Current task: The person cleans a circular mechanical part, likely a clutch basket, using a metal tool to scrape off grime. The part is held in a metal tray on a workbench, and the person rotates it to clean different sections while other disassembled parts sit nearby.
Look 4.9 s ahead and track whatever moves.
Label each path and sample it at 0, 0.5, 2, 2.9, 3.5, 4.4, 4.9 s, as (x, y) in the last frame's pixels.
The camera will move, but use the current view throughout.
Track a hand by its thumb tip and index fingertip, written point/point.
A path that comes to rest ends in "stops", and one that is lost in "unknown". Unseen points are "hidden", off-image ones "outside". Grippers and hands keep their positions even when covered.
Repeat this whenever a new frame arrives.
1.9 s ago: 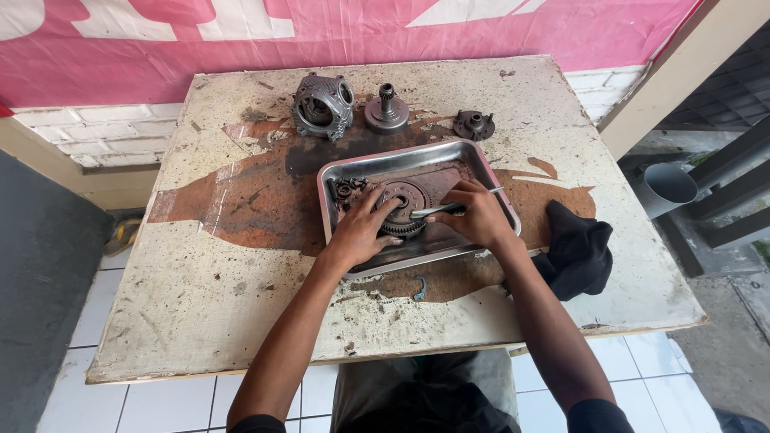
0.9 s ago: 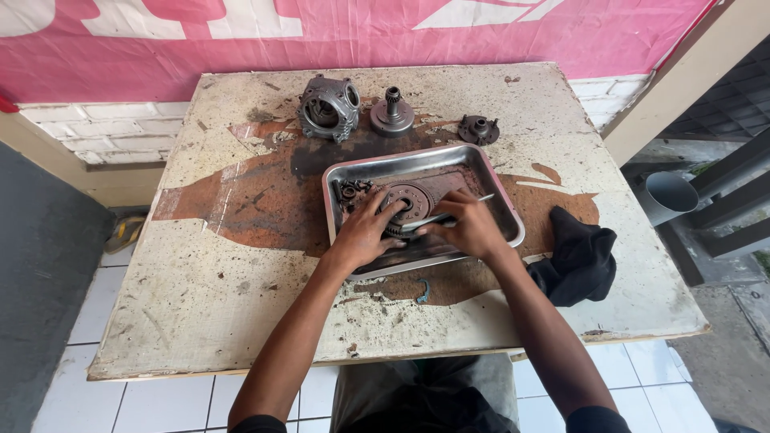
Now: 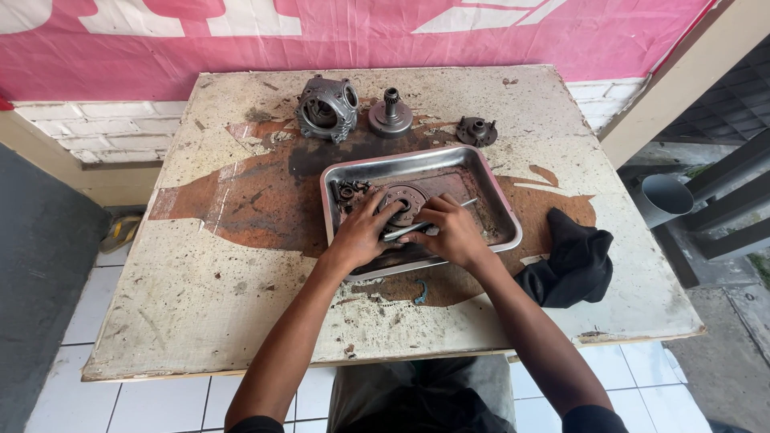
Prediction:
thin silver brush tool: (431, 220) (434, 219) (455, 209) (426, 223) (437, 220) (448, 213) (449, 212)
right hand: (406, 237)/(417, 225) (408, 236)/(419, 224) (430, 226)/(442, 215) (403, 240)/(416, 227) (410, 236)/(423, 224) (421, 228)/(433, 216) (421, 227)/(433, 214)

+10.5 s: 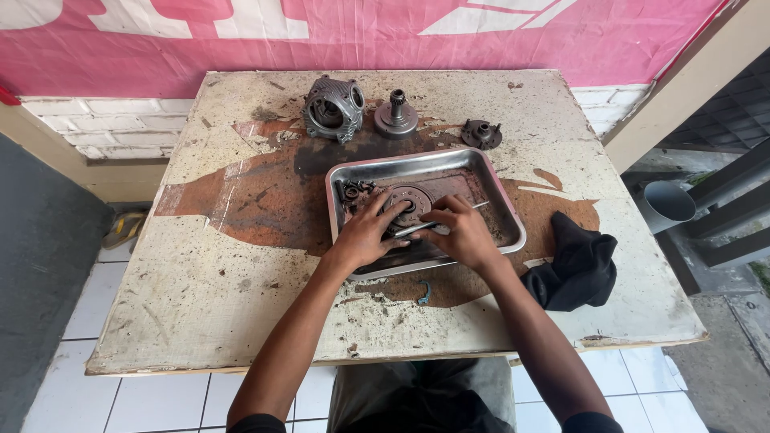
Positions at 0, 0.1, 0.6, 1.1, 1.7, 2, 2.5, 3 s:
thin silver brush tool: (442, 220) (458, 213) (456, 213) (446, 217) (460, 208) (430, 225) (455, 214) (459, 213)
right hand: (417, 234)/(425, 221) (433, 226)/(439, 215) (429, 227)/(435, 216) (420, 232)/(427, 220) (433, 220)/(442, 212) (404, 239)/(416, 227) (426, 226)/(438, 216) (430, 225)/(441, 215)

